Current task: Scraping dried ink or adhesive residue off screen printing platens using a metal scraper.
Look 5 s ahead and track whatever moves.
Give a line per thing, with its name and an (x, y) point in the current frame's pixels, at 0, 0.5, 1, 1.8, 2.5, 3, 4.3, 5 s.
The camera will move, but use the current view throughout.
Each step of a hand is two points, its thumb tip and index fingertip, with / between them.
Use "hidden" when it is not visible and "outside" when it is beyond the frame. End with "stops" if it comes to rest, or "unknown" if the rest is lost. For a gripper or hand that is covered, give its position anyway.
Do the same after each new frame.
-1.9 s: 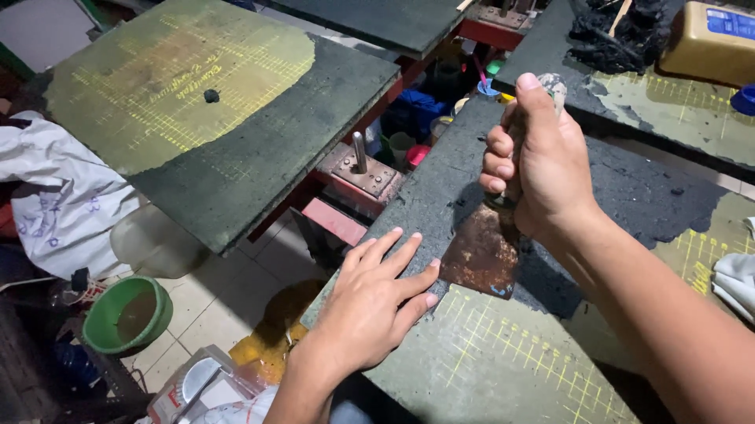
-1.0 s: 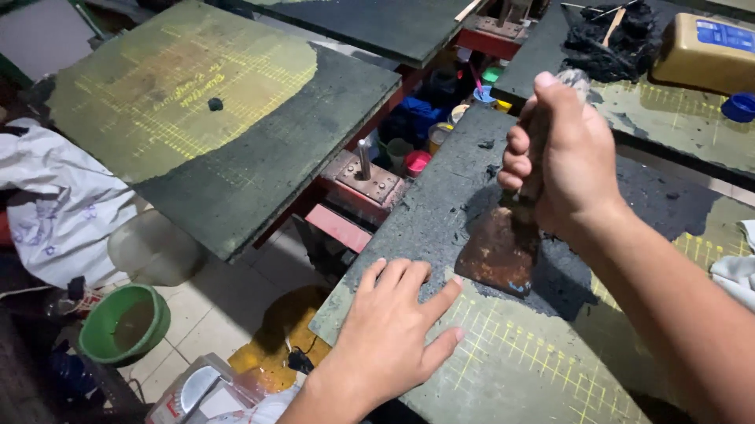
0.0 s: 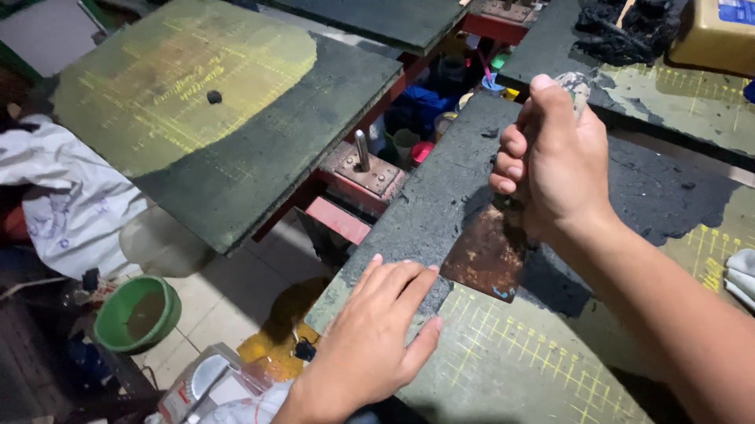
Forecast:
left hand: (438, 320)/(437, 273) (432, 316)/(432, 260) (447, 328)/(445, 287) (423, 314)/(423, 301) (437, 319)/(441, 284) (427, 319)/(437, 290) (417, 316)/(431, 296) (417, 318)/(431, 299)
right hand: (537, 78)/(535, 124) (558, 68)/(536, 113) (551, 71)/(541, 117) (531, 81)/(522, 124) (541, 76)/(532, 118) (521, 84)/(519, 126) (536, 81)/(534, 121) (551, 75)/(540, 118)

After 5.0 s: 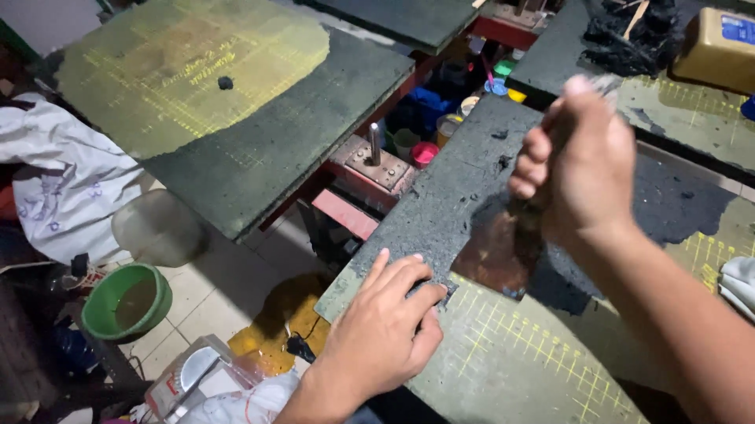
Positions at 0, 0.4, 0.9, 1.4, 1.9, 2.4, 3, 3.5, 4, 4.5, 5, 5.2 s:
rusty metal scraper: (518, 212) (512, 214) (520, 211) (520, 215) (517, 217) (516, 220) (514, 215) (523, 208) (509, 220) (503, 222) stops
left hand: (430, 310)/(443, 292) (430, 308)/(442, 293) (433, 308)/(444, 292) (429, 311)/(443, 294) (429, 308)/(443, 294) (427, 311)/(443, 295) (428, 313)/(444, 296) (428, 312)/(442, 296) (450, 259)/(448, 236) (456, 255)/(447, 267) (456, 252)/(443, 263) (453, 256)/(436, 266)
right hand: (576, 76)/(561, 118) (549, 85)/(539, 129) (549, 82)/(546, 127) (540, 84)/(540, 135) (550, 87)/(548, 134) (549, 89)/(542, 137) (540, 92)/(537, 132) (548, 90)/(542, 124) (536, 92)/(536, 139) (532, 96)/(530, 148) (536, 98)/(538, 139) (531, 103)/(535, 145)

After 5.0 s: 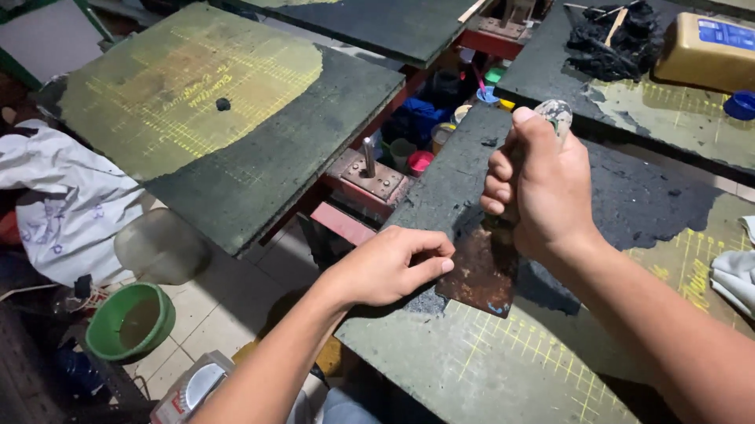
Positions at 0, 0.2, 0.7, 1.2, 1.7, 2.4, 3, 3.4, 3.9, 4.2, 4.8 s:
rusty metal scraper: (495, 232) (494, 235) (496, 234) (507, 228) (495, 244) (491, 245) (494, 241) (487, 247) (494, 248) (496, 239) (524, 305)
left hand: (452, 262)/(440, 273) (450, 266)/(434, 276) (450, 266)/(441, 276) (455, 262)/(450, 273) (448, 274)/(428, 280) (446, 273)/(438, 281) (447, 270)/(443, 279) (442, 278)/(429, 282) (447, 279)/(439, 285) (442, 269)/(449, 275) (443, 280)/(443, 294)
right hand: (518, 113)/(522, 150) (513, 118)/(520, 156) (523, 113)/(520, 154) (546, 105)/(537, 136) (522, 123)/(523, 164) (513, 121)/(522, 176) (536, 108)/(524, 155) (517, 122)/(519, 167) (528, 115)/(518, 159) (552, 93)/(523, 137) (560, 335)/(512, 255)

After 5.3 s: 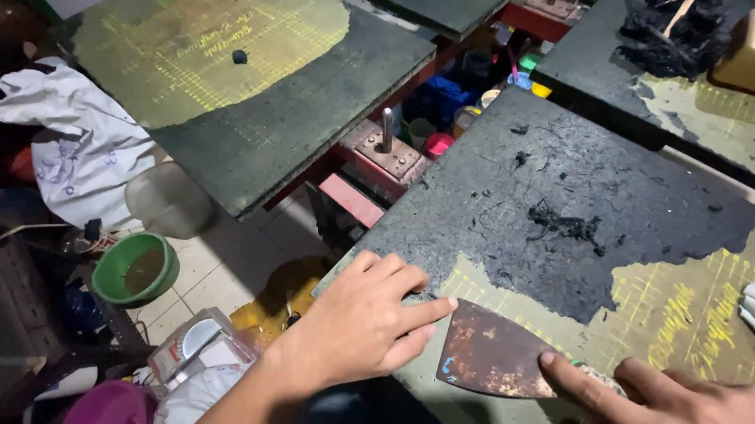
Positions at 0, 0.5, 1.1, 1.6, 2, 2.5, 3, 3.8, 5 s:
rusty metal scraper: (545, 371) (521, 362) (533, 368) (521, 363) (531, 363) (523, 352) (519, 355) (518, 359) (525, 341)
left hand: (426, 323)/(449, 306) (421, 317)/(425, 300) (409, 309)/(424, 298) (421, 313)/(430, 304) (432, 306)/(433, 303) (423, 302)/(445, 302) (416, 304)/(430, 304) (417, 304)/(432, 306) (403, 309)/(428, 294)
right hand: (582, 412)/(548, 355) outside/(528, 359) outside/(531, 361) outside/(518, 349) outside/(525, 343) (564, 409)/(562, 358) (562, 413)/(517, 338) outside/(509, 341) (542, 412)/(531, 329)

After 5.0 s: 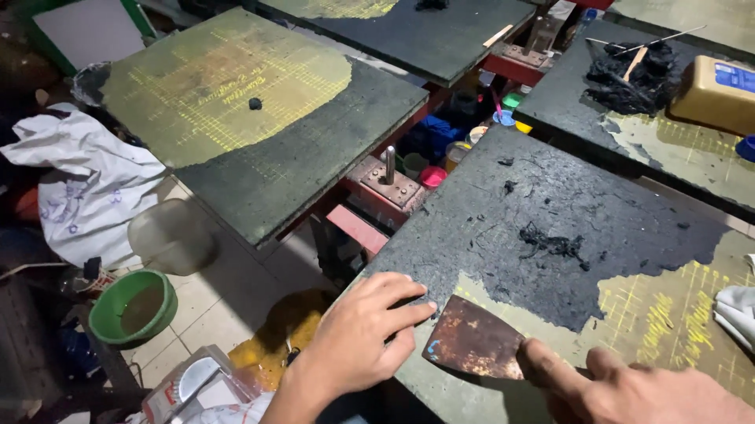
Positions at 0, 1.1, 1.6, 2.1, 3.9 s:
rusty metal scraper: (521, 356) (525, 342) (548, 345) (533, 360) (513, 381)
left hand: (408, 325)/(430, 310) (410, 332)/(431, 316) (428, 339)/(437, 327) (416, 328)/(434, 315) (431, 359)/(445, 311)
right hand: (542, 423)/(526, 344) (563, 374)/(534, 325) (591, 385)/(562, 345) outside/(534, 356) outside/(512, 383)

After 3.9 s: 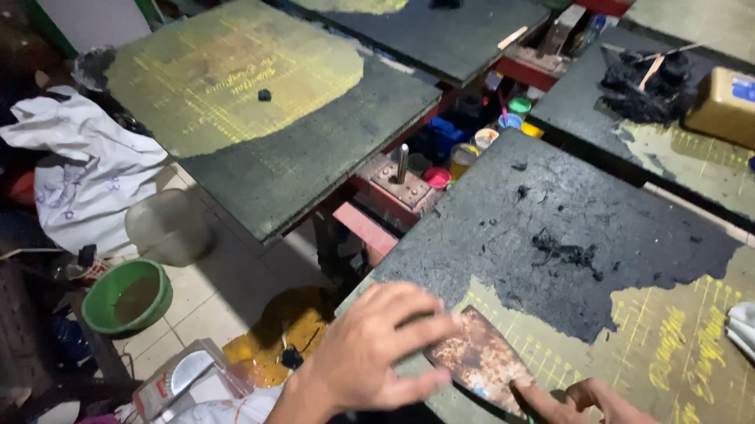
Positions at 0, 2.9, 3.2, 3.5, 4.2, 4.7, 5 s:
rusty metal scraper: (519, 389) (493, 376) (475, 345) (434, 220) (413, 186) (450, 186) (470, 190)
left hand: (446, 367)/(460, 317) (443, 354)/(453, 345) (434, 321)/(444, 314) (400, 265)/(391, 283) (369, 261)/(379, 242) (424, 234)/(435, 229) (436, 222)/(439, 226)
right hand: outside/(518, 391) outside outside (441, 193)/(412, 176) (389, 128)/(384, 124) (441, 134)/(432, 136) (478, 121)/(467, 128)

